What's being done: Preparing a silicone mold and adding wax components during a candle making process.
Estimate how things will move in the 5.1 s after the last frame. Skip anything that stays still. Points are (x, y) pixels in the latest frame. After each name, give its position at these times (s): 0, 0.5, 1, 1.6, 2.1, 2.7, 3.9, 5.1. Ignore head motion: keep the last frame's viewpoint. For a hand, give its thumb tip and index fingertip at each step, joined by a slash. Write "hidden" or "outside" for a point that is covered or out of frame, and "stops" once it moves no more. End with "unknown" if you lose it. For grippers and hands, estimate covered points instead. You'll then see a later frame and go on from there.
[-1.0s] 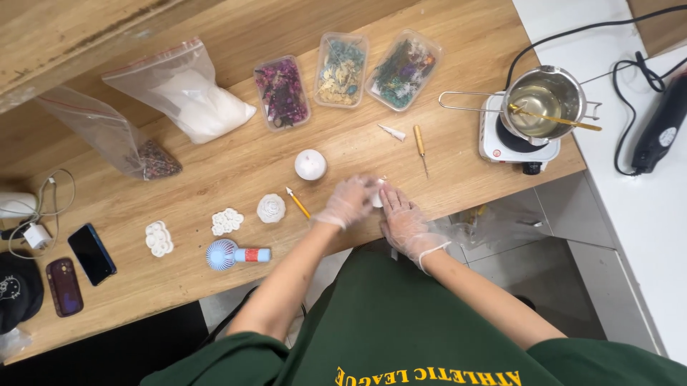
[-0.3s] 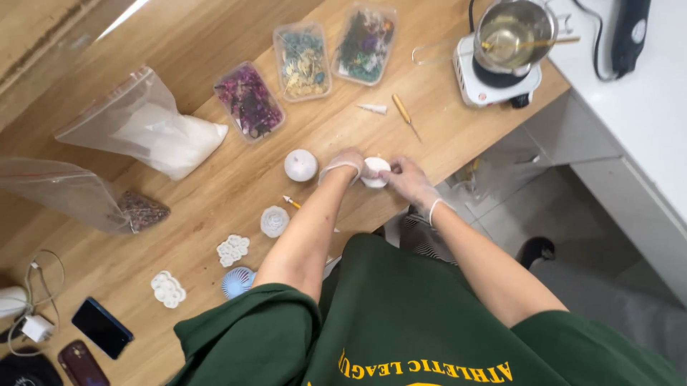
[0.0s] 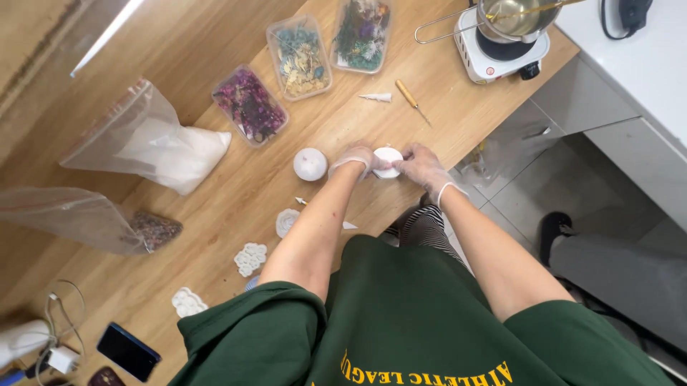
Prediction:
left hand: (391, 169)/(374, 167) (390, 169)/(373, 160) (392, 167)/(374, 155) (394, 165)/(374, 148) (394, 164)/(373, 145) (392, 164)/(372, 148) (393, 164)/(374, 149) (392, 163)/(376, 160)
right hand: (394, 164)/(402, 159) (390, 175)/(402, 157) (398, 161)/(403, 156) (391, 148)/(405, 152) (386, 144)/(401, 153) (399, 163)/(405, 157) (383, 150)/(405, 153) (383, 166)/(406, 154)

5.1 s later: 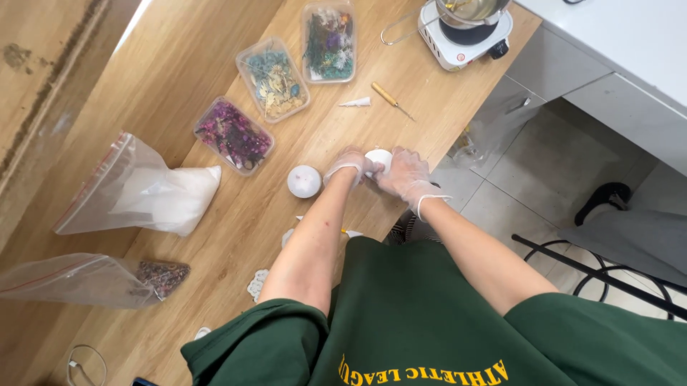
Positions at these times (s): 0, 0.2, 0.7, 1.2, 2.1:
right hand: (374, 175)/(396, 159) (369, 176)/(396, 159) (390, 167)/(397, 160) (377, 160)/(398, 164) (425, 166)/(421, 170)

